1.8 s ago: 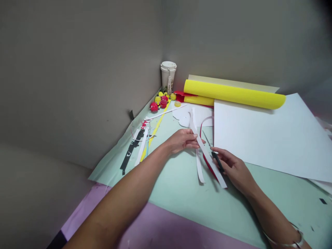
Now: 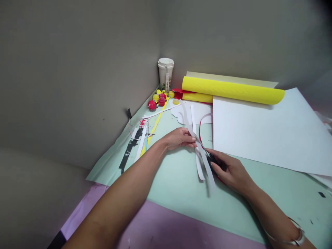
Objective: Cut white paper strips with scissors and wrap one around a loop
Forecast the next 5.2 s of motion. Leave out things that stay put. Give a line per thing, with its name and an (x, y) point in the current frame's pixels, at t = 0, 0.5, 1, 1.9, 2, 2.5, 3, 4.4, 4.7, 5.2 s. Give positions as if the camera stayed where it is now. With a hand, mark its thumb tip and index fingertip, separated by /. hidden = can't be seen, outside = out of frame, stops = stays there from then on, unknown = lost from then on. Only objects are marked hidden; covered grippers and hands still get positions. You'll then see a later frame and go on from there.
black-handled scissors: (209, 155) (209, 155) (209, 155) (209, 155) (209, 155) (209, 155) (208, 155) (214, 152) (215, 152) (211, 156)
right hand: (213, 163)/(206, 150) (213, 164)/(206, 150) (212, 164)/(206, 150) (211, 165)/(205, 150) (211, 165)/(206, 150) (212, 164)/(206, 149) (212, 164)/(206, 149) (215, 160)/(210, 147) (217, 157)/(210, 147) (215, 161)/(208, 150)

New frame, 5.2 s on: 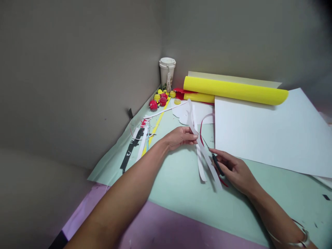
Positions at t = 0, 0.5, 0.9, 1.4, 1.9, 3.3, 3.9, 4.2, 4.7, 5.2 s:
black-handled scissors: (213, 156) (213, 152) (213, 156) (211, 156) (211, 156) (224, 144) (213, 148) (212, 146) (209, 147) (208, 149)
long white paper strip: (202, 147) (200, 141) (203, 145) (201, 142) (200, 142) (203, 152) (206, 157) (207, 157) (204, 157) (203, 154)
left hand: (200, 138)/(198, 137) (198, 136)/(196, 133) (199, 137)/(197, 135) (200, 139)/(199, 137) (200, 139)/(199, 138) (203, 143)/(200, 144) (205, 149)/(206, 146) (203, 142)/(204, 141) (201, 135)/(199, 136) (194, 127)/(194, 126)
right hand: (217, 162)/(210, 151) (216, 160)/(211, 147) (215, 163)/(208, 151) (215, 165)/(209, 151) (216, 164)/(209, 151) (219, 158)/(223, 138) (208, 160)/(210, 140) (208, 160)/(209, 140) (207, 161)/(207, 143) (206, 164)/(205, 145)

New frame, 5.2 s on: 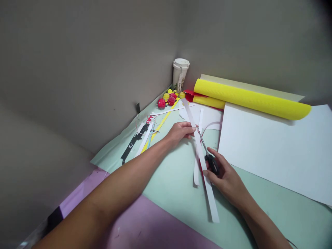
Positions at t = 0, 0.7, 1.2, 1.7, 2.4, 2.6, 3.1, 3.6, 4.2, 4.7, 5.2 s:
black-handled scissors: (209, 156) (214, 155) (218, 152) (213, 153) (208, 157) (208, 157) (204, 160) (215, 154) (211, 157) stops
long white paper strip: (202, 160) (201, 171) (204, 176) (207, 179) (205, 179) (204, 179) (204, 185) (200, 186) (213, 186) stops
red and white paper strip: (200, 161) (200, 161) (200, 161) (200, 161) (200, 161) (200, 161) (195, 145) (193, 155) stops
left hand: (198, 131)/(198, 130) (196, 129)/(193, 132) (202, 136)/(198, 138) (210, 141)/(203, 143) (203, 133)/(199, 140) (200, 133)/(198, 139) (196, 129)/(194, 134) (199, 132)/(196, 136) (206, 135)/(202, 139) (208, 139)/(203, 141) (207, 138)/(203, 140)
right hand: (205, 170)/(207, 151) (219, 167)/(212, 151) (221, 161)/(222, 145) (206, 168)/(213, 146) (205, 172)/(208, 149) (205, 173)/(207, 150) (203, 177)/(203, 152) (225, 159)/(213, 149) (211, 165)/(209, 152) stops

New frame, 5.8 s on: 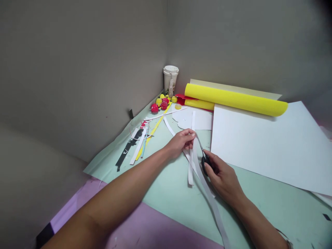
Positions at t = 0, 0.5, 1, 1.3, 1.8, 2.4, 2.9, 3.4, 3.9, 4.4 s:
black-handled scissors: (204, 156) (204, 155) (204, 155) (205, 155) (205, 154) (211, 155) (208, 153) stops
long white paper strip: (205, 185) (204, 184) (204, 184) (204, 185) (206, 185) (208, 186) (207, 191) (207, 188) (208, 191) (207, 191)
left hand: (198, 135)/(195, 137) (198, 136)/(196, 138) (199, 137)/(195, 138) (199, 137)/(195, 139) (198, 137)/(195, 139) (199, 139)/(196, 140) (199, 139)/(200, 139) (193, 130)/(198, 137) (201, 144)/(201, 143) (197, 138)/(196, 141)
right hand: (206, 164)/(203, 151) (207, 165)/(203, 152) (207, 164)/(204, 152) (207, 164)/(204, 152) (207, 163)/(204, 151) (211, 159)/(208, 149) (200, 165)/(207, 146) stops

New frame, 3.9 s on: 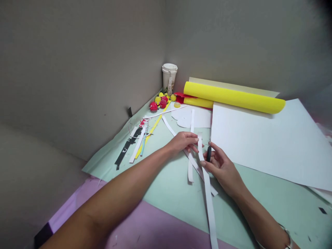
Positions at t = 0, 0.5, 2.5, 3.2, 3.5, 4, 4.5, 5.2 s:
black-handled scissors: (210, 148) (209, 149) (214, 149) (204, 154) stops
long white paper strip: (208, 187) (207, 188) (213, 180) (204, 177) stops
left hand: (201, 141)/(200, 140) (197, 135)/(196, 138) (196, 135)/(196, 135) (195, 135)/(196, 134) (195, 135)/(196, 134) (196, 135)/(196, 135) (197, 135)/(196, 135) (195, 134)/(195, 133)
right hand: (203, 160)/(208, 143) (202, 161)/(208, 144) (216, 153)/(211, 145) (207, 163)/(204, 151) stops

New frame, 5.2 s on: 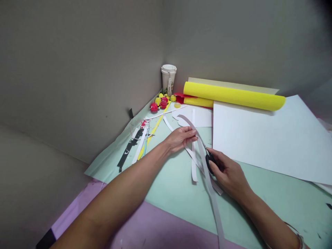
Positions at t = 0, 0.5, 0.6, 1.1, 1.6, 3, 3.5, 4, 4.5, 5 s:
black-handled scissors: (208, 154) (208, 154) (208, 154) (208, 153) (208, 153) (213, 147) (212, 146) stops
left hand: (197, 133)/(197, 132) (197, 133)/(196, 133) (197, 133)/(196, 132) (196, 133)/(196, 132) (197, 132)/(196, 132) (199, 133)/(195, 136) (199, 137)/(203, 138) (204, 139)/(205, 139) (204, 146)/(208, 140) (204, 145)/(208, 141)
right hand: (210, 163)/(206, 150) (211, 163)/(207, 150) (210, 162)/(207, 150) (210, 163)/(207, 151) (211, 163)/(207, 150) (205, 158)/(212, 141) (206, 157)/(211, 142) stops

